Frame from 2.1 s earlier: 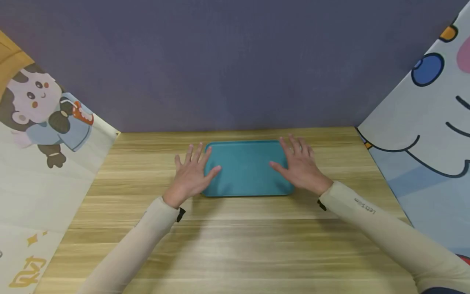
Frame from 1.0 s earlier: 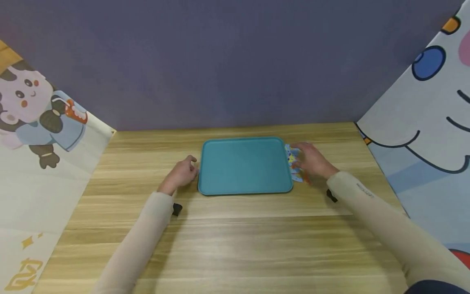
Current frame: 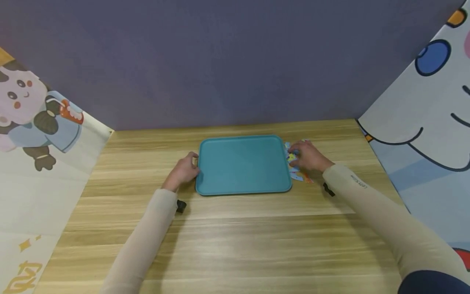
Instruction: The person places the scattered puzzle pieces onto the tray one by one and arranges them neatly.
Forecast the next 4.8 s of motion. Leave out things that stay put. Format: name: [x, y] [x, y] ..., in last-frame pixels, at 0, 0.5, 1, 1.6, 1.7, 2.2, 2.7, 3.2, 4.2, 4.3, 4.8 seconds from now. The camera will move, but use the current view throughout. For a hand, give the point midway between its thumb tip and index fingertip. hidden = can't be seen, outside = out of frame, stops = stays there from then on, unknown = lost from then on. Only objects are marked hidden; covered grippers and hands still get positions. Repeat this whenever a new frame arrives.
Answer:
blue puzzle piece with yellow star: [292, 156] [292, 153] [278, 146] [249, 152] [243, 154] [227, 155] [217, 156] [211, 155] stops
right hand: [292, 158] [292, 155] [280, 150] [251, 155] [245, 157] [228, 159] [218, 159] [211, 159] [232, 148] [238, 146] [262, 141]

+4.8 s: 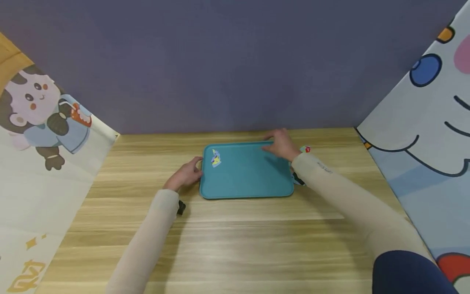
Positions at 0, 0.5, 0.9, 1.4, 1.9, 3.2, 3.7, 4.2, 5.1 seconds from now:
green puzzle piece with red spot: [305, 149] [306, 149] [306, 149] [306, 149] [304, 148] [285, 140] [266, 147] [252, 151] [234, 159]
right hand: [265, 144] [287, 147] [300, 154] [307, 152] [304, 149] [285, 143] [265, 148] [253, 156] [233, 162]

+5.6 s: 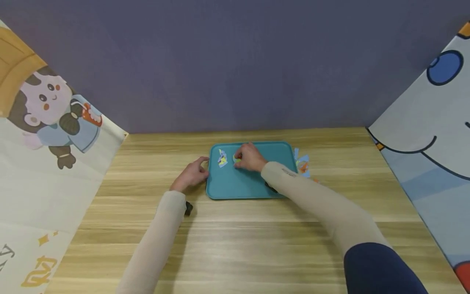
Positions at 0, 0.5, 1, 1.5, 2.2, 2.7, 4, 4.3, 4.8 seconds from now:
right hand: [236, 163] [234, 163] [232, 162] [237, 156] [251, 151] [266, 150] [305, 162] stops

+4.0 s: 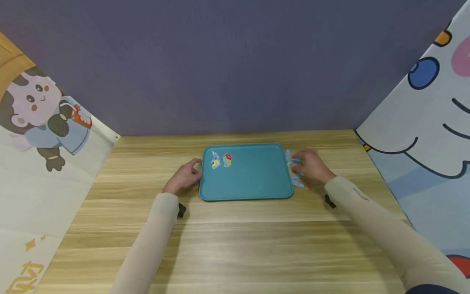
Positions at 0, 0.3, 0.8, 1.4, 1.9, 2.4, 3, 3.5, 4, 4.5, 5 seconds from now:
curved blue and yellow puzzle piece: [294, 161] [294, 161] [294, 161] [294, 159] [293, 159] [293, 159] [289, 147] [275, 148] [259, 150] [247, 153] [239, 156]
right hand: [295, 163] [295, 163] [296, 161] [297, 159] [295, 160] [297, 159] [293, 151] [279, 152] [263, 155] [250, 158] [242, 160]

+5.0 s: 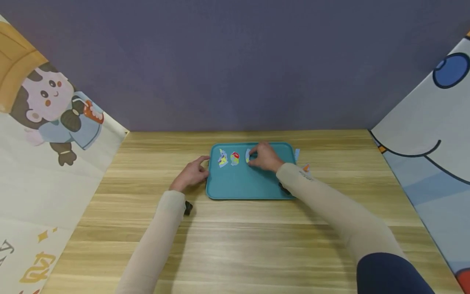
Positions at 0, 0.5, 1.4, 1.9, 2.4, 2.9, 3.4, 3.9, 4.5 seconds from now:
right hand: [250, 159] [249, 160] [265, 151] [278, 146] [293, 145] [302, 151] [300, 155] [301, 155] [304, 151]

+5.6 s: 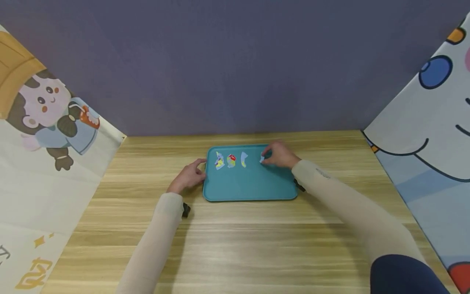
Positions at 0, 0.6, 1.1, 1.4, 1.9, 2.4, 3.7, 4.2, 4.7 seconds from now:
right hand: [264, 159] [257, 160] [256, 160] [257, 158] [262, 156] [275, 152] [301, 162] [302, 169] [301, 170]

